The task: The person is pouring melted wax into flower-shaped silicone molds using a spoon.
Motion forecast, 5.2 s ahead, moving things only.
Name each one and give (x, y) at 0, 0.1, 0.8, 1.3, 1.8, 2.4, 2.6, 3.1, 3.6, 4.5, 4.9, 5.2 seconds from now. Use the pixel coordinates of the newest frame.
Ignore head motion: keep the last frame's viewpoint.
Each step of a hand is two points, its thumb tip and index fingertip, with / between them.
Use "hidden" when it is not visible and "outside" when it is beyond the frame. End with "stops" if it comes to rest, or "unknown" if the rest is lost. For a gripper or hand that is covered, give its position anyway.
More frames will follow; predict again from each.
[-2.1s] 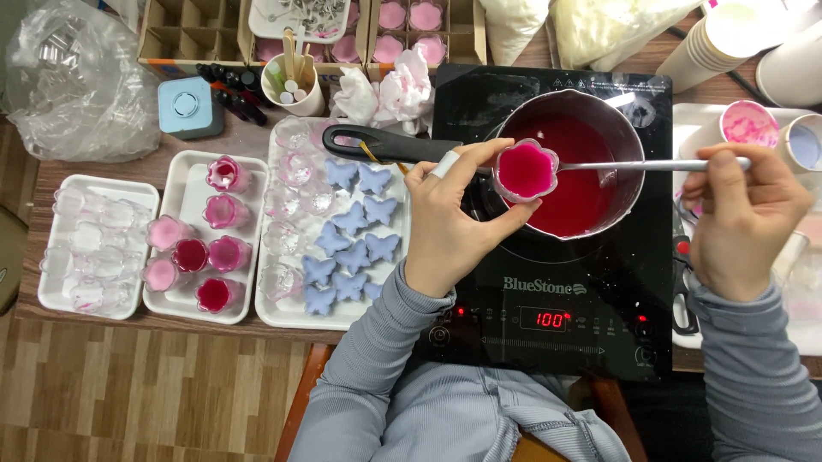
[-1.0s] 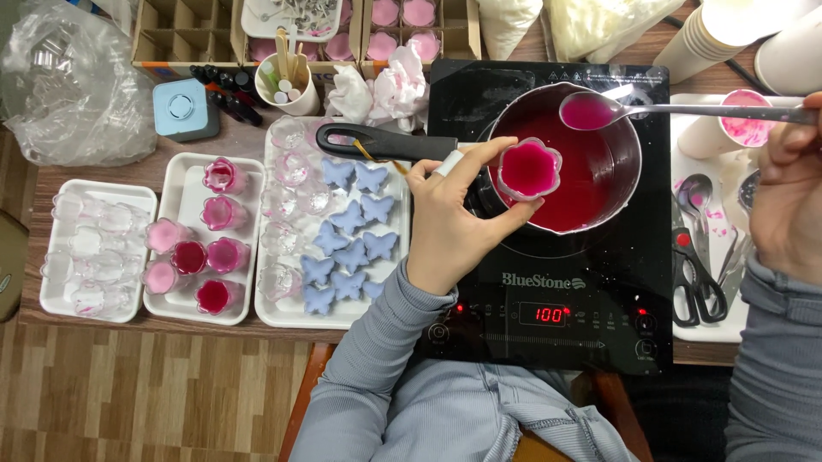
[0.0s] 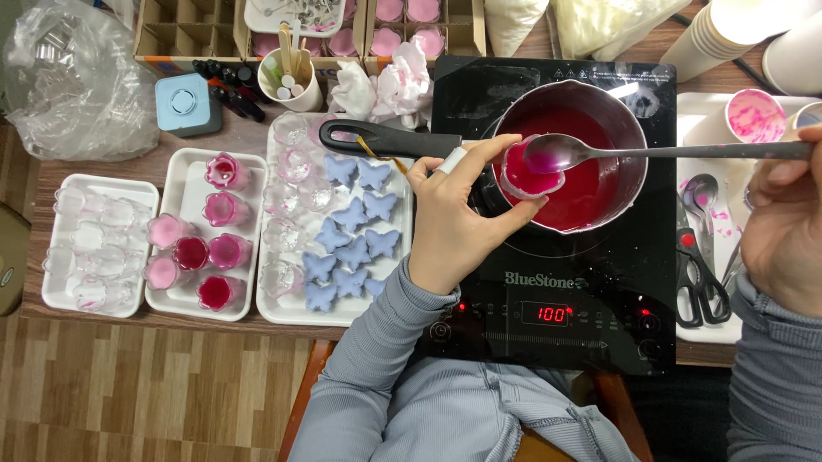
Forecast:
long metal spoon: (668, 151) (671, 152) (661, 135) (639, 151) (618, 148) (610, 144) (610, 144) (610, 144) (610, 144) (610, 144) hidden hidden
flower-shaped mold with wax: (528, 173) (528, 174) (525, 168) (522, 168) (524, 170) (514, 176) (508, 180) (479, 194) (415, 222) (241, 250) (163, 253) (121, 245)
left hand: (540, 208)/(518, 144) (538, 208)/(518, 144) (534, 207)/(509, 145) (531, 209)/(506, 143) (531, 209)/(508, 143) (525, 215)/(496, 151) (518, 219)/(489, 154) (489, 235)/(459, 170) (428, 253)/(391, 194) (281, 271)/(220, 230) (221, 273)/(137, 237) (188, 270)/(100, 233)
right hand: (816, 167)/(785, 170) outside/(788, 166) (790, 139)/(772, 149) (707, 131)/(695, 132) (672, 140)/(675, 135) (672, 139)/(701, 109) (658, 151)/(702, 108) (476, 247)/(502, 134) (408, 263)/(406, 151) (240, 283)/(170, 197) (169, 284)/(73, 205) (126, 272)/(36, 202)

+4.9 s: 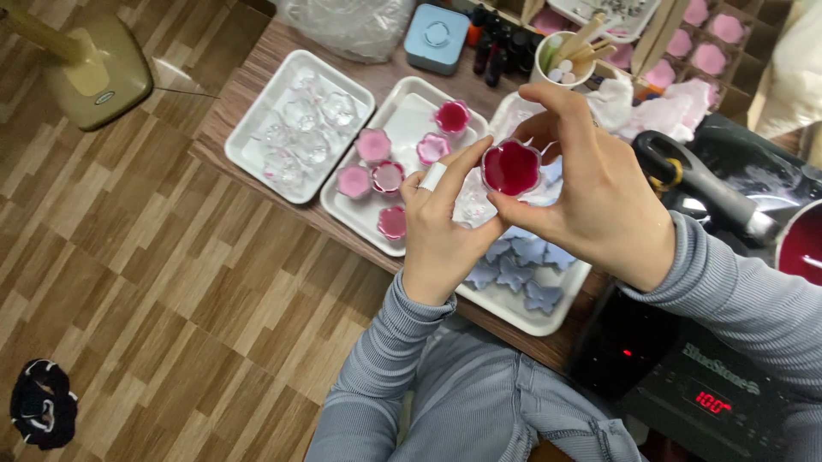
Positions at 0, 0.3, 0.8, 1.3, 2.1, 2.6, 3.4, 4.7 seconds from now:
flower-shaped mold with wax: (511, 168) (457, 140) (387, 97) (380, 84) (391, 94) (395, 99) (394, 99) (369, 100)
flower-shaped mold with wax: (374, 145) (374, 145) (374, 145) hidden hidden hidden hidden (352, 128)
left hand: (510, 209)/(488, 141) (466, 190)/(432, 118) (405, 157)/(370, 80) (394, 146)/(359, 76) (406, 148)/(372, 90) (409, 150)/(377, 91) (408, 149)/(372, 94) (319, 113)/(316, 105)
right hand: (495, 197)/(526, 91) (441, 164)/(464, 67) (376, 120)/(390, 28) (372, 104)/(384, 27) (382, 109)/(392, 49) (388, 114)/(395, 57) (387, 118)/(392, 56) (333, 132)/(325, 85)

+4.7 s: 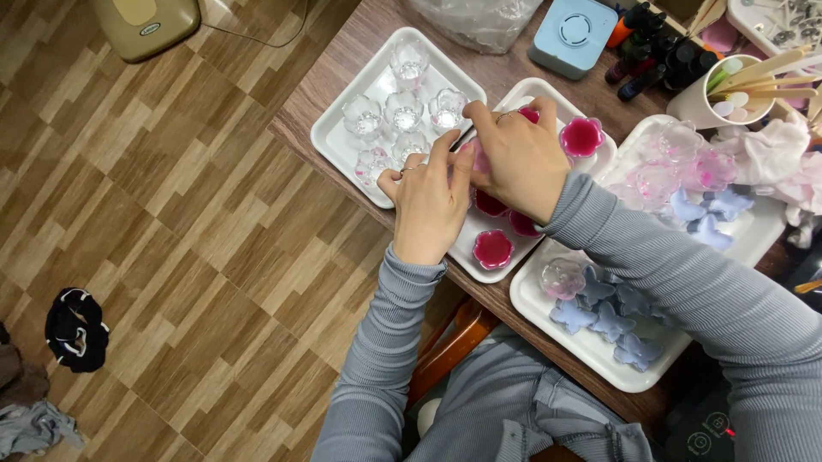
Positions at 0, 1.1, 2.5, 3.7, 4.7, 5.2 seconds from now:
flower-shaped mold with wax: (477, 158) (629, 232) outside outside outside outside
left hand: (471, 152)/(455, 134) (584, 262)/(605, 194) outside outside outside outside
right hand: (463, 164)/(470, 111) (597, 259)/(684, 167) outside outside outside outside

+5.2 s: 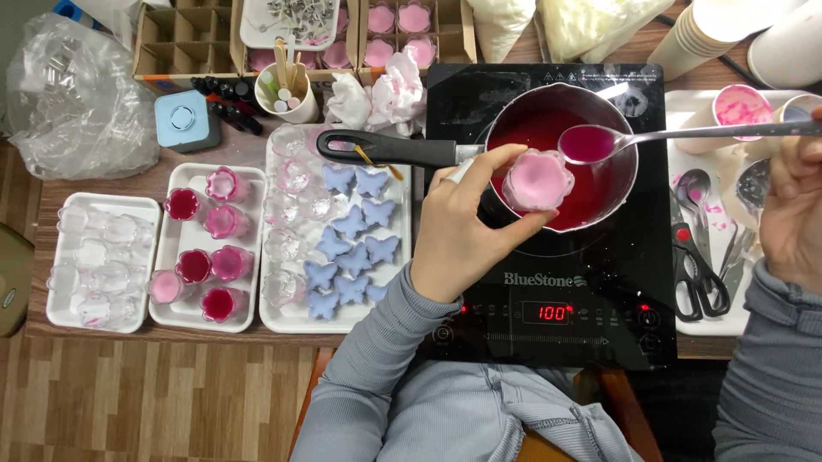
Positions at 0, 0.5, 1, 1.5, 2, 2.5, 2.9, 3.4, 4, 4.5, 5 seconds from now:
long metal spoon: (694, 132) (682, 160) (679, 187) (672, 139) (605, 175) (601, 169) (660, 138) (668, 140) (672, 189) (692, 144) (631, 149)
flower-shaped mold with wax: (538, 181) (542, 177) (535, 183) (533, 188) (507, 179) (505, 179) (519, 174) (540, 169) (533, 172) (535, 174) (526, 176)
left hand: (551, 218)/(523, 151) (558, 214)/(531, 149) (554, 219)/(524, 154) (545, 226)/(516, 159) (521, 215)/(489, 153) (519, 214)/(487, 150) (533, 213)/(504, 147) (554, 206)/(528, 139) (550, 206)/(521, 141) (548, 211)/(519, 147) (537, 212)/(511, 149)
right hand: outside/(811, 144) outside/(798, 175) outside/(808, 253) (803, 143)/(777, 157) (697, 162)/(676, 168) (694, 160)/(675, 167) (783, 140)/(762, 152) (807, 136)/(781, 150) (814, 241)/(787, 249) (819, 196)/(793, 207) (747, 141)/(724, 157)

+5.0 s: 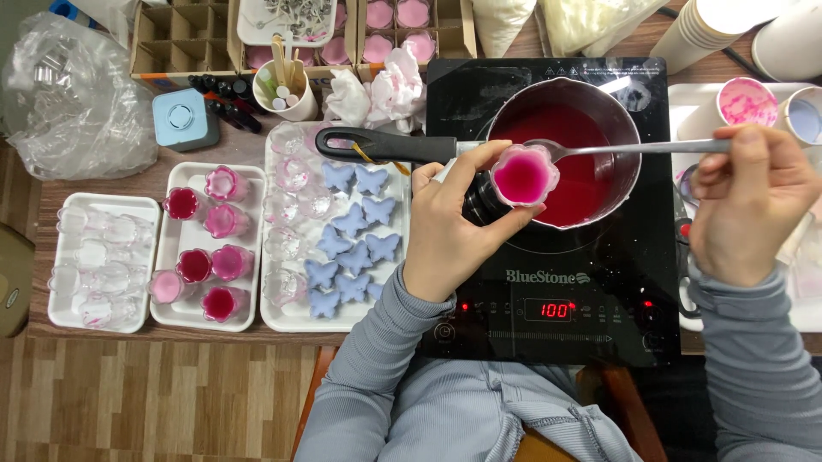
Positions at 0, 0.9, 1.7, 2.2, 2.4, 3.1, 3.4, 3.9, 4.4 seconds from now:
long metal spoon: (632, 148) (600, 168) (637, 138) (687, 123) (683, 128) (674, 174) (676, 166) (656, 126) (603, 163)
right hand: (751, 137)/(727, 154) (681, 142)/(661, 153) (751, 132)/(734, 146) outside/(794, 136) outside/(793, 135) outside/(795, 225) (818, 206)/(800, 210) (794, 121)/(766, 136) (686, 136)/(665, 146)

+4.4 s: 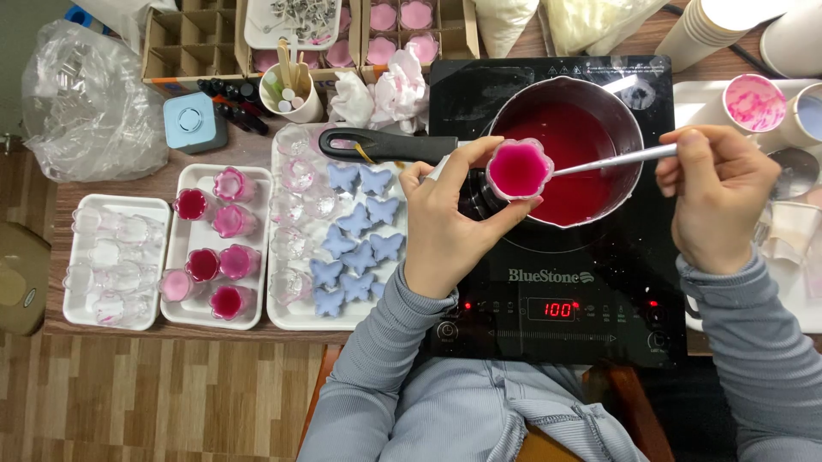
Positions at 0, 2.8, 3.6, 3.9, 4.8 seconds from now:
long metal spoon: (606, 162) (697, 100) (616, 156) (618, 147) (694, 107)
flower-shaped mold with wax: (519, 169) (533, 165) (528, 164) (528, 164) (535, 163)
right hand: (690, 133)/(669, 144) (813, 132)/(793, 127) (702, 126)/(681, 138) (710, 126)/(694, 137) outside/(811, 110)

